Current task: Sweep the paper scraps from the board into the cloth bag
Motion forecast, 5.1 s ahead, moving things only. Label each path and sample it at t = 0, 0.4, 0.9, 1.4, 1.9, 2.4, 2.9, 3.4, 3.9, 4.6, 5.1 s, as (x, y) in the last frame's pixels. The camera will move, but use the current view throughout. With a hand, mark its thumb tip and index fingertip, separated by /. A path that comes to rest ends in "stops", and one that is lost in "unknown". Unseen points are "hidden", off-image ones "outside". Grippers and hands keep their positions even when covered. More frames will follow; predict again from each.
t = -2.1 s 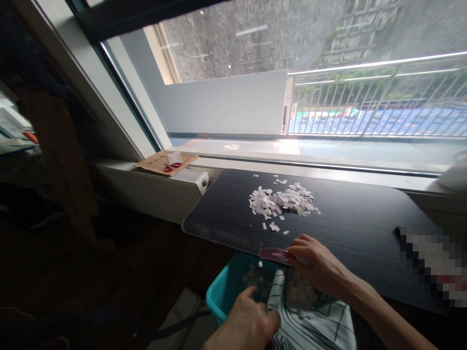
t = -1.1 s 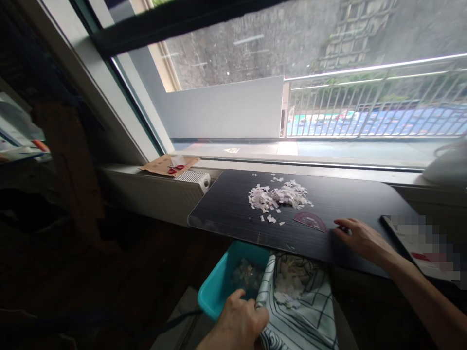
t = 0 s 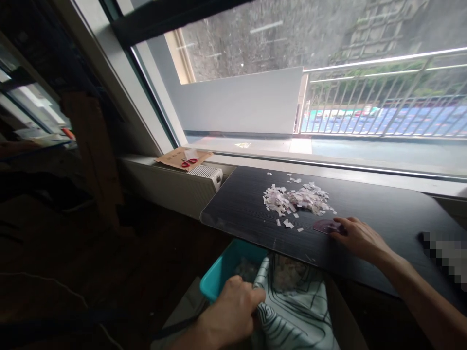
pink transparent protractor: (326, 227) (326, 227) (311, 223) (309, 242) (299, 227) (301, 228) (304, 231) (303, 243) (298, 249) (294, 226) (300, 233)
patterned cloth bag: (293, 302) (292, 297) (283, 288) (284, 290) (285, 290) (284, 290) (285, 292) (286, 293) (283, 292) stops
teal plastic bin: (230, 269) (230, 261) (222, 262) (224, 260) (224, 260) (224, 260) (224, 261) (224, 261) (221, 261) stops
left hand: (254, 318)/(257, 315) (256, 301)/(257, 301) (240, 298)/(249, 300) (245, 297)/(250, 299) (246, 298)/(252, 299) (247, 297)/(252, 300) (248, 299)/(251, 301) (247, 299)/(252, 301) (245, 300)/(249, 302) stops
right hand: (333, 232)/(332, 222) (334, 232)/(333, 224) (322, 225)/(317, 224) (322, 242)/(317, 244) (307, 227)/(302, 228) (311, 229)/(305, 231) (314, 234)/(307, 237) (315, 240)/(307, 243) (311, 247)/(305, 253) (305, 228)/(298, 229) (309, 233)/(305, 238)

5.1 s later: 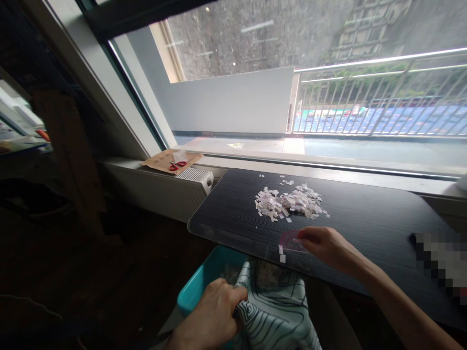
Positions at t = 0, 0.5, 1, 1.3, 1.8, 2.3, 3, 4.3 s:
pink transparent protractor: (293, 240) (291, 242) (301, 244) (331, 206) (311, 221) (317, 235) stops
patterned cloth bag: (274, 304) (278, 307) (278, 305) (282, 303) (293, 305) (296, 308) (304, 314) (350, 330)
teal plastic bin: (209, 275) (212, 275) (212, 274) (215, 275) (225, 275) (227, 276) (233, 279) (267, 287)
left hand: (233, 317)/(239, 316) (239, 316)/(242, 318) (236, 316)/(243, 317) (241, 317)/(247, 320) (251, 326)/(259, 326) (252, 329)/(264, 322) (258, 336)/(271, 330) outside/(301, 347)
right hand: (302, 240)/(299, 245) (301, 246)/(297, 249) (315, 243)/(308, 243) (342, 209)/(334, 207) (322, 226)/(314, 224) (330, 237)/(322, 237) (330, 237)/(322, 238) (331, 244)/(322, 242)

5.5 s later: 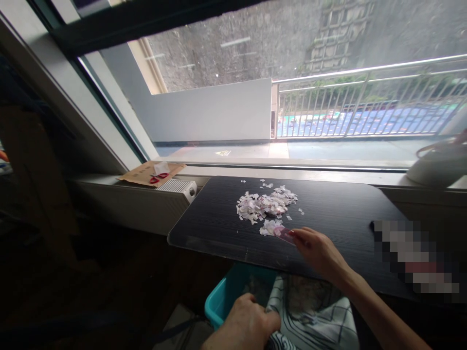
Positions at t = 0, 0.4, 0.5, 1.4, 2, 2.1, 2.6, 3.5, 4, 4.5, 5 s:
pink transparent protractor: (286, 235) (283, 237) (291, 235) (295, 240) (302, 241) (303, 239) (308, 241) (294, 244) (284, 247) (293, 246) (290, 255)
patterned cloth bag: (311, 317) (282, 312) (279, 312) (271, 313) (273, 313) (273, 313) (274, 315) (278, 316) (280, 315) (289, 317) (289, 317)
teal plastic bin: (238, 291) (213, 288) (211, 288) (204, 289) (206, 288) (206, 288) (206, 289) (210, 288) (212, 287) (219, 287) (219, 287)
left hand: outside/(271, 341) (243, 349)/(250, 335) (239, 348)/(248, 337) (227, 341)/(238, 339) (229, 340)/(240, 340) (228, 341)/(240, 339) (231, 341)/(240, 340) (237, 344)/(248, 339) (241, 346)/(248, 338) (250, 348)/(253, 340) (249, 346)/(253, 340)
right hand: (293, 237)/(287, 238) (294, 239)/(286, 240) (300, 238)/(293, 238) (305, 241)/(299, 241) (312, 243)/(307, 243) (312, 242)/(307, 243) (316, 246)/(310, 247) (307, 244)/(302, 246) (296, 246)/(290, 250) (305, 248)/(299, 250) (300, 253)/(297, 260)

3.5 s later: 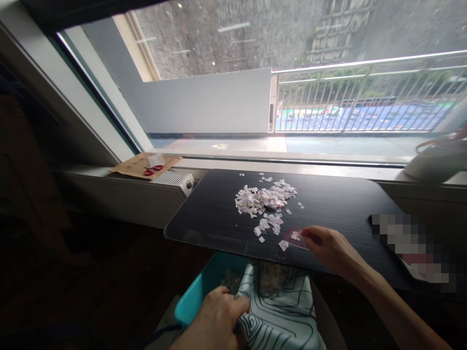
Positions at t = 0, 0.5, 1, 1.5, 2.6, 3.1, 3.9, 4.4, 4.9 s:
pink transparent protractor: (294, 237) (285, 240) (293, 240) (290, 249) (297, 237) (305, 246) (309, 223) (314, 240) (296, 261)
patterned cloth bag: (277, 307) (280, 306) (289, 308) (288, 309) (278, 308) (283, 310) (309, 314) (341, 319) (339, 325)
teal plastic bin: (209, 281) (211, 281) (219, 280) (219, 281) (208, 280) (213, 280) (235, 281) (261, 283) (261, 283)
left hand: (237, 335)/(248, 330) (241, 337)/(248, 329) (250, 339)/(253, 331) (250, 337)/(253, 331) (237, 330)/(243, 326) (243, 335)/(248, 329) outside/(271, 336) outside/(295, 337) outside/(296, 335)
right hand: (307, 237)/(302, 240) (296, 240)/(290, 243) (305, 242)/(299, 244) (300, 247)/(297, 253) (308, 242)/(303, 243) (317, 250)/(311, 252) (317, 227)/(311, 227) (325, 244)/(317, 244) (313, 262)/(305, 266)

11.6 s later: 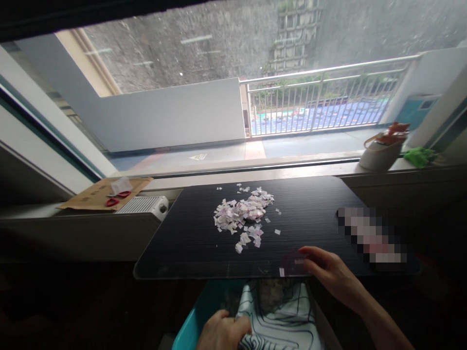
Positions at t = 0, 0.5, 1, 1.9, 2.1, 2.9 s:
pink transparent protractor: (294, 262) (296, 257) (289, 230) (281, 260) (280, 259) (273, 236)
right hand: (304, 260)/(297, 252) (306, 255)/(301, 249) (299, 230)/(296, 224) (289, 256)/(282, 250) (286, 253)/(279, 247) (281, 236)/(279, 230)

